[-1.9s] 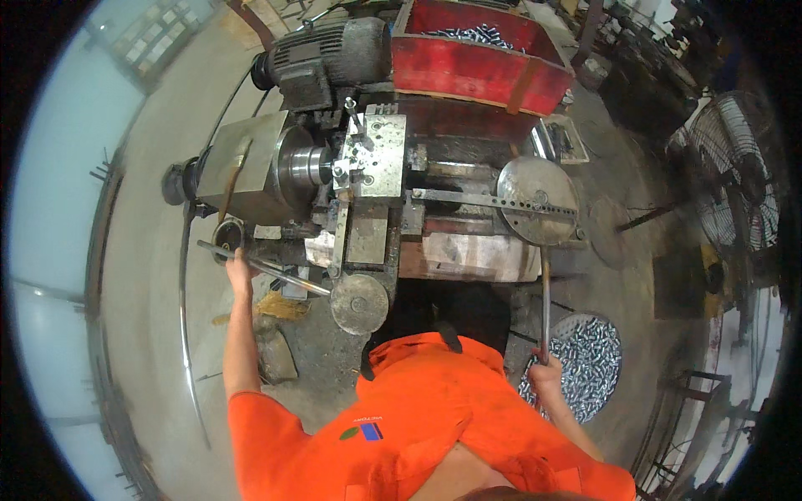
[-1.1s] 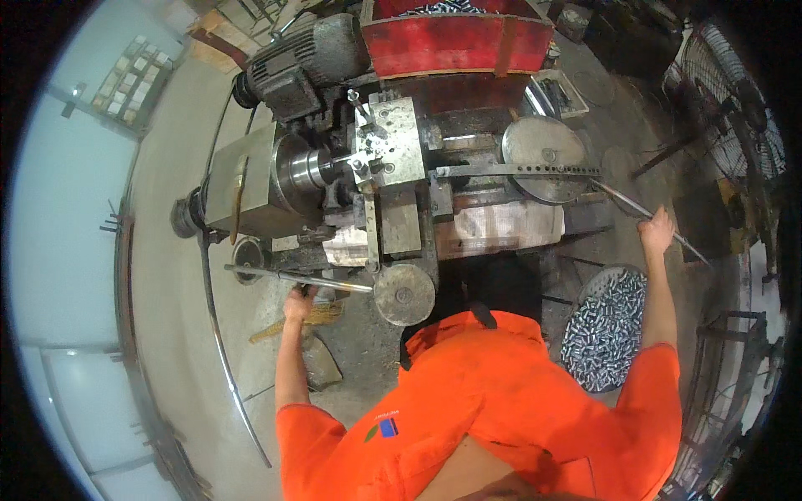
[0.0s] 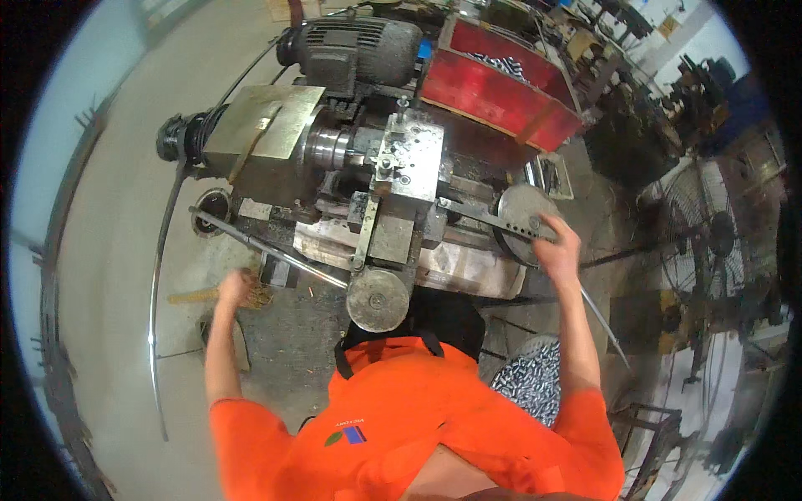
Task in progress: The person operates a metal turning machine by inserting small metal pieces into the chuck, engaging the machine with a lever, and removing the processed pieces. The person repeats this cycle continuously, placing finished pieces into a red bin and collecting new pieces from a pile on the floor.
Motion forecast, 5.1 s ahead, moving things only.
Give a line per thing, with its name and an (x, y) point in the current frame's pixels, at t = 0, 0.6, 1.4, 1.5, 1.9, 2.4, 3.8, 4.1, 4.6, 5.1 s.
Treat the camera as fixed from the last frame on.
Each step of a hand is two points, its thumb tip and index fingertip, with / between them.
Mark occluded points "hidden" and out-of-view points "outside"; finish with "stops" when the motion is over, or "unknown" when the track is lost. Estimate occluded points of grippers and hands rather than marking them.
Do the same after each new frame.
long steel chuck lever: (155, 282) (162, 310) (193, 266) (193, 266) (193, 266) (193, 266) (193, 266) (193, 266) (185, 309) (151, 269)
small cylindrical metal piece: hidden hidden hidden hidden hidden (528, 347) (424, 269) (374, 186) (363, 149) (387, 153)
left hand: (255, 275)/(249, 272) (157, 302)/(170, 323) (231, 268)/(219, 258) (265, 244)/(256, 231) (295, 231)/(297, 225) (289, 231)/(292, 227) (431, 277)/(421, 285) (323, 244)/(323, 220) (198, 325)/(197, 335) (138, 312)/(134, 312)
right hand: (538, 243)/(541, 217) (357, 167)/(362, 158) (501, 161)/(496, 128) (527, 193)/(524, 163) (559, 340)/(562, 330) (525, 352)/(533, 351) (453, 311)/(438, 293) (396, 229)/(382, 209) (371, 173)/(360, 162) (372, 173)/(367, 164)

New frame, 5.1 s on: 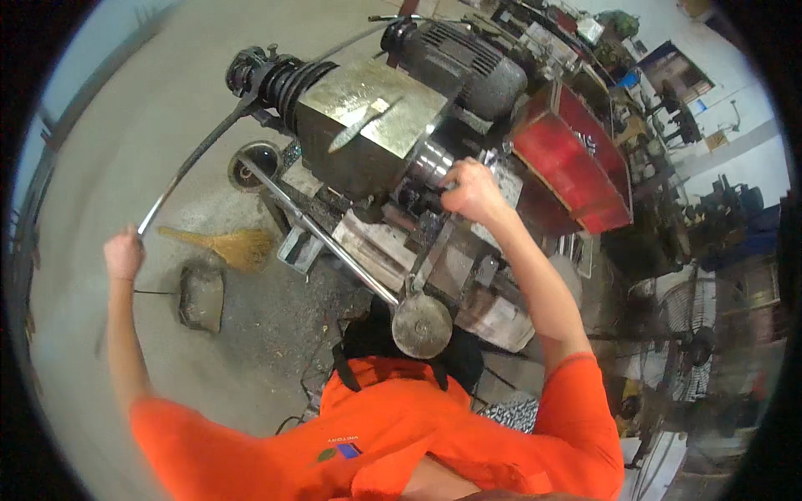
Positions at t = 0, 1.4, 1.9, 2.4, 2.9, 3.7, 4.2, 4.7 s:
steel feed lever on large disc: hidden (539, 379) (516, 383) (577, 372) (591, 381) hidden hidden hidden
long steel chuck lever: (165, 197) (170, 210) (170, 210) (170, 210) (170, 210) (169, 219) (169, 228) (209, 260)
metal tool carriage block: (501, 194) (458, 188) (473, 191) (467, 191) (478, 212) stops
small cylindrical metal piece: (451, 178) (418, 167) (418, 167) (418, 167) (418, 167) (467, 166) (456, 160) (453, 155)
left hand: (133, 238)/(129, 236) (250, 276)/(245, 267) (256, 273)/(254, 269) (293, 242)/(275, 234) (293, 251)/(279, 242) (164, 248)/(153, 251) (168, 252)/(159, 261) (212, 291)/(201, 294)
right hand: (450, 198)/(445, 186) (528, 422)/(535, 418) (490, 428)/(490, 418) (580, 381)/(599, 371) (577, 348)/(588, 330) (456, 183)/(455, 179) (450, 180)/(448, 176) (451, 178)/(447, 171)

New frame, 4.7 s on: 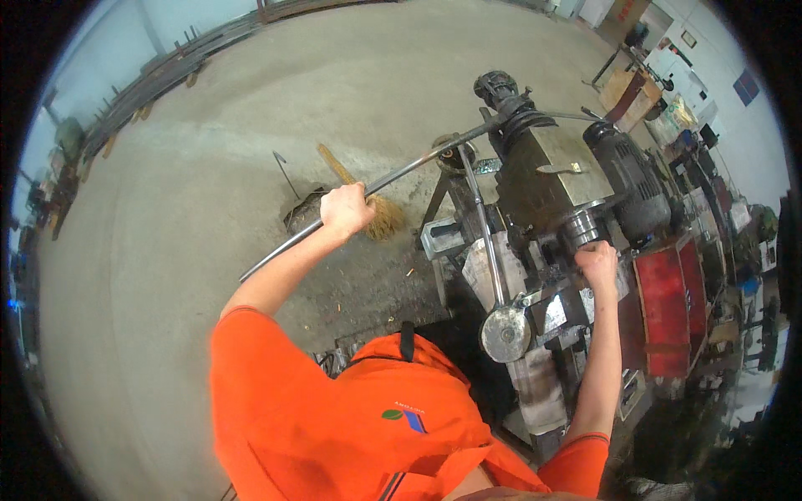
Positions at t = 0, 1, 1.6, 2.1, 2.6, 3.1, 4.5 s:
long steel chuck lever: (380, 184) (395, 156) (406, 120) (407, 113) (407, 111) hidden (386, 169)
small cylindrical metal piece: (589, 247) (632, 321) hidden hidden hidden hidden hidden
small cylindrical metal piece: hidden hidden hidden hidden (487, 481) (552, 414) (581, 249)
left hand: (370, 203)/(358, 198) (389, 179)/(383, 175) (377, 150)/(379, 148) (385, 136)/(380, 141) (384, 140)/(375, 137) (523, 258)/(526, 239) (361, 178)/(360, 175)
right hand: (585, 252)/(584, 248) (640, 342)/(640, 337) (589, 447)/(601, 436) (483, 487)/(484, 490) (482, 476)/(481, 481) (523, 427)/(544, 415) (579, 268)/(579, 259)

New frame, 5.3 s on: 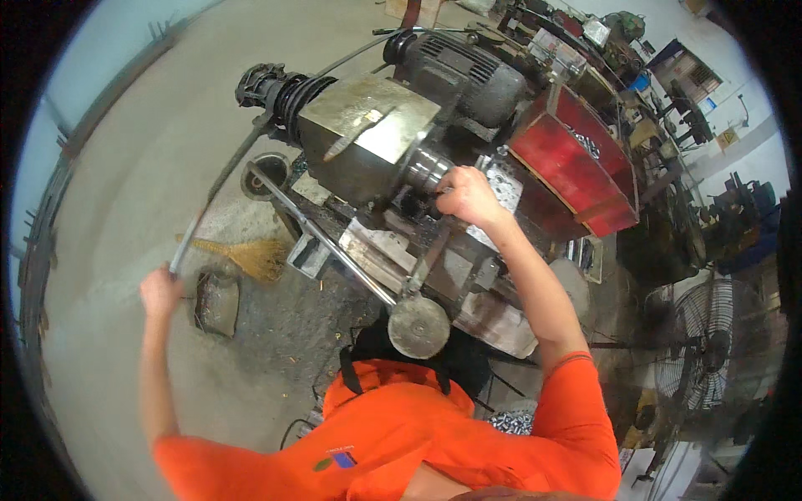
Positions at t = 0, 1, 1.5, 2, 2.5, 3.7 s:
steel feed lever on large disc: (603, 387) (603, 387) (568, 386) (521, 386) (548, 386) (587, 376)
short steel lever on small disc: (321, 235) (321, 235) (317, 236) (300, 228) (293, 229) (291, 230)
long steel chuck lever: (188, 238) (189, 217) stops
metal tool carriage block: (499, 198) (499, 198) (487, 201) (472, 193) (458, 190) (455, 192)
left hand: (173, 279)/(167, 275) (285, 246)/(281, 237) (276, 188)/(273, 199) (281, 189)/(279, 192) (281, 194)/(277, 206) (300, 255)/(289, 247)
right hand: (445, 202)/(441, 192) (580, 338)/(587, 319) (565, 410)/(574, 407) (490, 429)/(491, 420) (540, 424)/(557, 409) (578, 382)/(602, 375)

